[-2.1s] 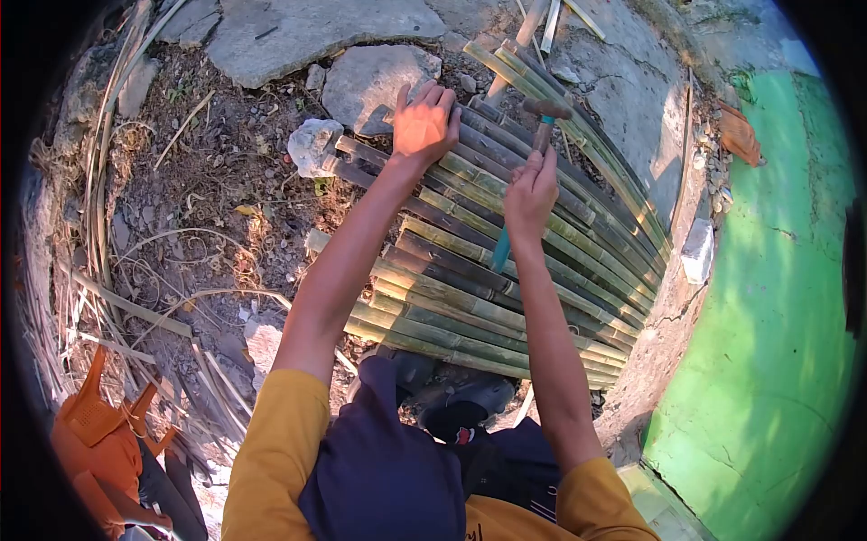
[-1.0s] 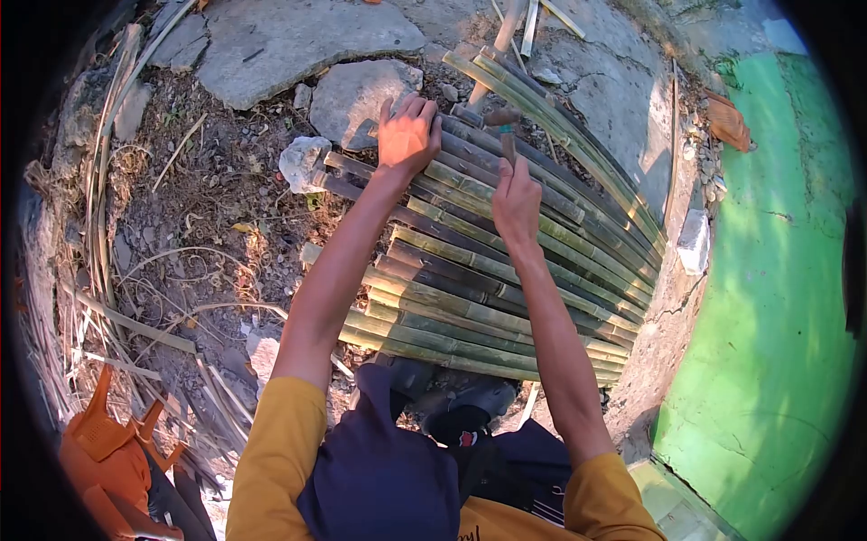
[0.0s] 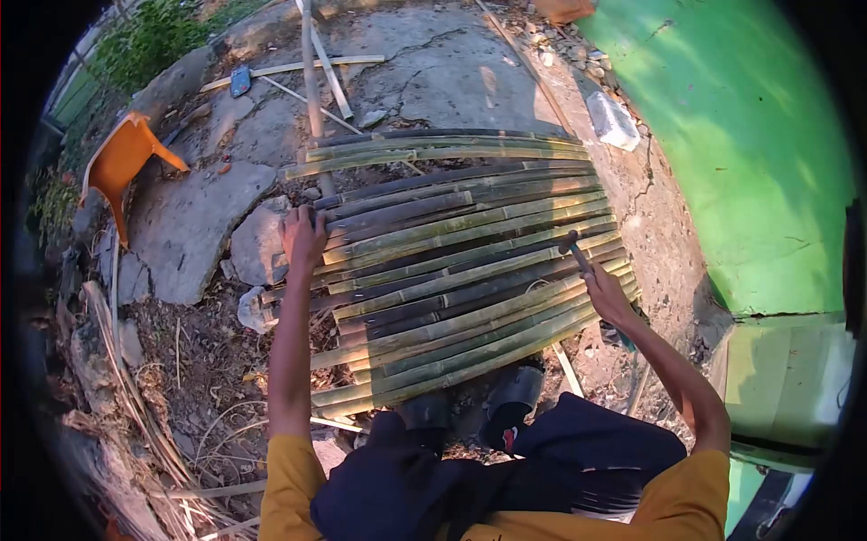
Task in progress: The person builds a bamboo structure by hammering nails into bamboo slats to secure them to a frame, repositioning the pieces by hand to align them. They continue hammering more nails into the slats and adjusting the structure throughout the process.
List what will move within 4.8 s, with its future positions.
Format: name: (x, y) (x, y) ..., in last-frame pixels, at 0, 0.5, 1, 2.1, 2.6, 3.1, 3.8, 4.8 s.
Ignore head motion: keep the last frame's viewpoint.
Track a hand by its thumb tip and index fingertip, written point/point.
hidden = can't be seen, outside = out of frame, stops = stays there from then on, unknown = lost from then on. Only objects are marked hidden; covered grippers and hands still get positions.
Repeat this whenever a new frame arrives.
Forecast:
hammer with teal handle: (585, 266) (354, 217) (353, 215) (595, 395) (594, 382) stops
left hand: (322, 211)/(307, 208) (307, 216)/(302, 207) (306, 213)/(304, 205) (323, 200)/(318, 195) (322, 211)/(317, 192) (326, 207)/(313, 197) (327, 207)/(316, 194) (320, 146)/(309, 132)
right hand: (585, 267)/(583, 269) (359, 226)/(363, 219) (361, 223)/(369, 216) (592, 396)/(593, 396) (638, 319)/(635, 317) (619, 321)/(622, 316) (646, 318)/(651, 314) (628, 338)/(632, 330)

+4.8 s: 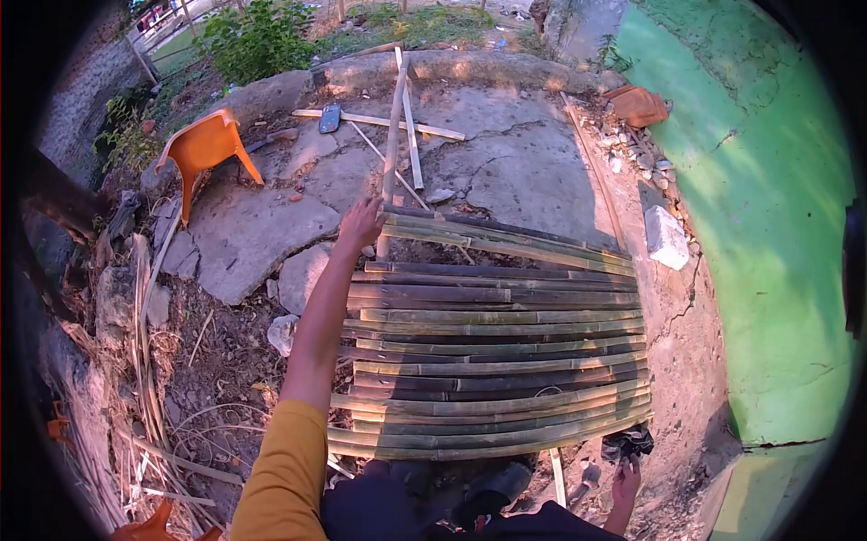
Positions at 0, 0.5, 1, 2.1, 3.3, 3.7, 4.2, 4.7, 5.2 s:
bamboo slat panel on pole frame: (499, 354) (499, 354) (499, 354) (499, 354) (499, 354) (499, 354) (493, 362) (492, 372) (501, 385)
bunch of loose bamboo slats: (501, 238) (497, 257) (498, 256) (496, 252) (514, 286) stops
left hand: (385, 211)/(379, 194) (387, 227)/(384, 218) (384, 240)/(383, 226) (374, 239)/(361, 220) (364, 421)/(355, 416) (354, 441)/(356, 443) (364, 429)/(355, 424) (372, 461)/(356, 454) (392, 482)/(378, 476)
right hand: (626, 457)/(633, 450) (617, 474)/(624, 467) (618, 461)/(624, 451) (622, 458)/(627, 450) (606, 436)/(600, 440) (594, 423)/(597, 438) (591, 418)/(592, 434) (600, 440)/(600, 451) (595, 462)/(592, 468)

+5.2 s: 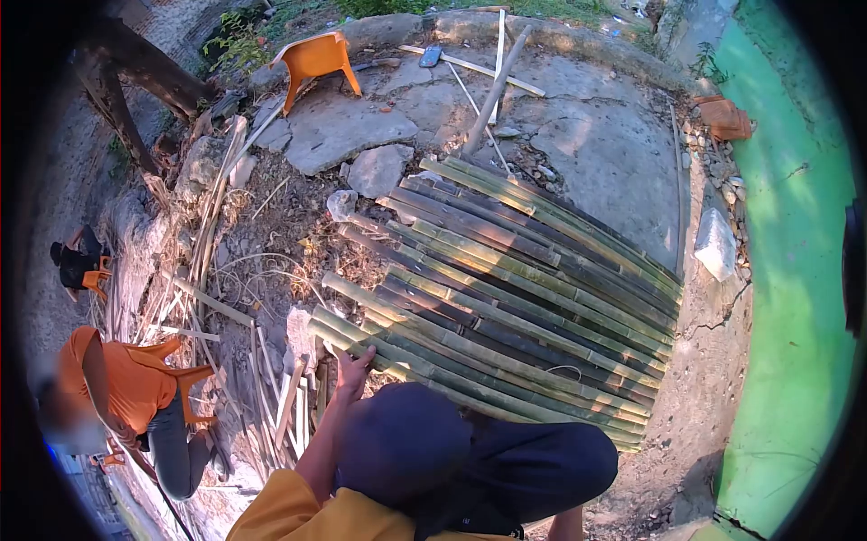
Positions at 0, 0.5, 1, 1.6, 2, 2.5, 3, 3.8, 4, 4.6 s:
hammer with teal handle: (535, 461) (535, 461) (535, 461) (535, 461) (535, 461) (535, 461) (535, 461) hidden hidden (553, 444)
left hand: (373, 345)/(365, 339) (376, 336)/(366, 323) (357, 352)/(347, 339) (358, 351)/(354, 343) (352, 352)/(346, 355) (249, 273)/(243, 258) (300, 211)/(300, 197) (346, 190)/(362, 178) (353, 160)/(365, 158) (426, 184)/(427, 177)
right hand: (571, 436)/(565, 442) (566, 433)/(560, 436) (562, 441)/(556, 439) (554, 442)/(547, 434) (550, 435)/(546, 435) (561, 428)/(558, 443) (537, 444)/(543, 446) (531, 460)/(540, 466) (533, 479)/(540, 488) (562, 441)/(561, 458)

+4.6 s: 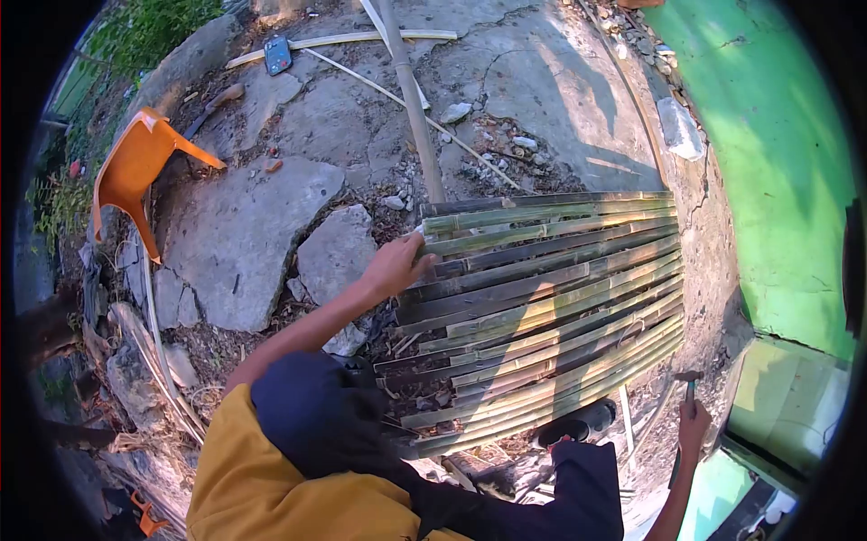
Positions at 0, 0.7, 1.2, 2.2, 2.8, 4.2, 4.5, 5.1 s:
hammer with teal handle: (688, 413) (485, 380) (502, 380) (499, 382) (499, 384) (492, 382) stops
left hand: (434, 259)/(421, 243) (420, 259)/(423, 244) (429, 244)/(420, 225) (431, 241)/(420, 224) (445, 275)/(443, 270) (441, 288)/(434, 269) (426, 282)/(420, 271) (421, 266)/(412, 223)
right hand: (683, 399)/(687, 408) (475, 372)/(492, 378) (491, 368)/(504, 379) (488, 367)/(500, 378) (493, 367)/(505, 374) (497, 277)/(492, 260) (502, 259)/(498, 250) (492, 267)/(508, 251)

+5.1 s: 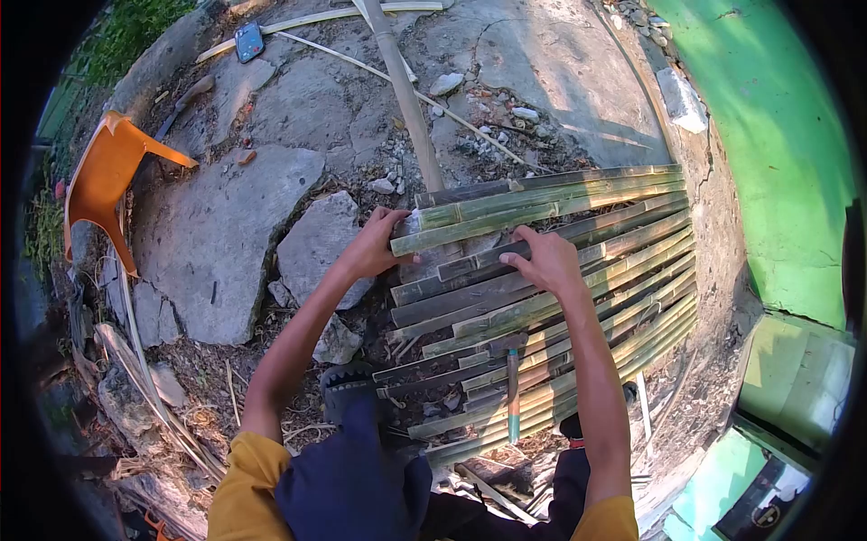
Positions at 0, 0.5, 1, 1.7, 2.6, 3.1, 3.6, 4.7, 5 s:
white stone chunk: (410, 223) (409, 221) (409, 221) (409, 224) (411, 227) (413, 232) hidden (388, 267) (388, 267)
small metal nail: hidden hidden hidden hidden hidden hidden hidden (467, 308) (471, 290)
left hand: (418, 257)/(405, 208) (412, 251)/(401, 208) (411, 237)/(407, 200) (411, 241)/(409, 208) (406, 268)/(408, 203) (411, 272)/(397, 236) (436, 252)/(424, 213) (450, 315)/(465, 302) (461, 293)/(463, 284)
right hand: (500, 253)/(517, 234) (501, 248)/(517, 232) (487, 266)/(506, 254) (415, 168)/(446, 172) (421, 169)/(443, 173) (420, 170)/(443, 176) (486, 165)/(492, 171) (467, 314)/(483, 269) (472, 293)/(479, 274)

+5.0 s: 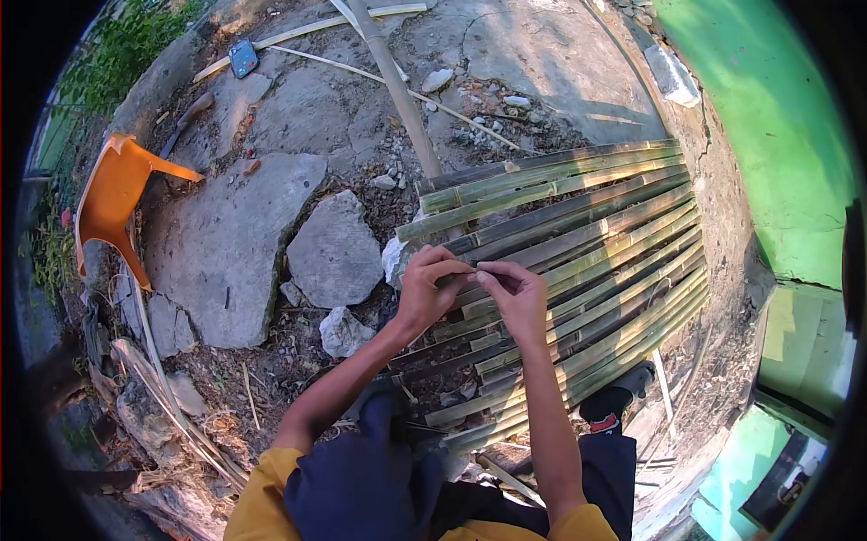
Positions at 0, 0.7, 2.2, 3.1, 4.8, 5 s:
hammer with teal handle: hidden hidden hidden hidden (494, 306) (498, 337)
small metal nail: (475, 272) (469, 245) stops
left hand: (467, 277)/(468, 267) (432, 248)/(431, 231) (458, 250)/(459, 222) (458, 247)/(458, 235) stops
right hand: (477, 275)/(482, 256) (473, 241)/(476, 239) (470, 242)/(471, 236) (467, 245)/(469, 234) (482, 273)/(489, 261) (489, 288)/(483, 288)

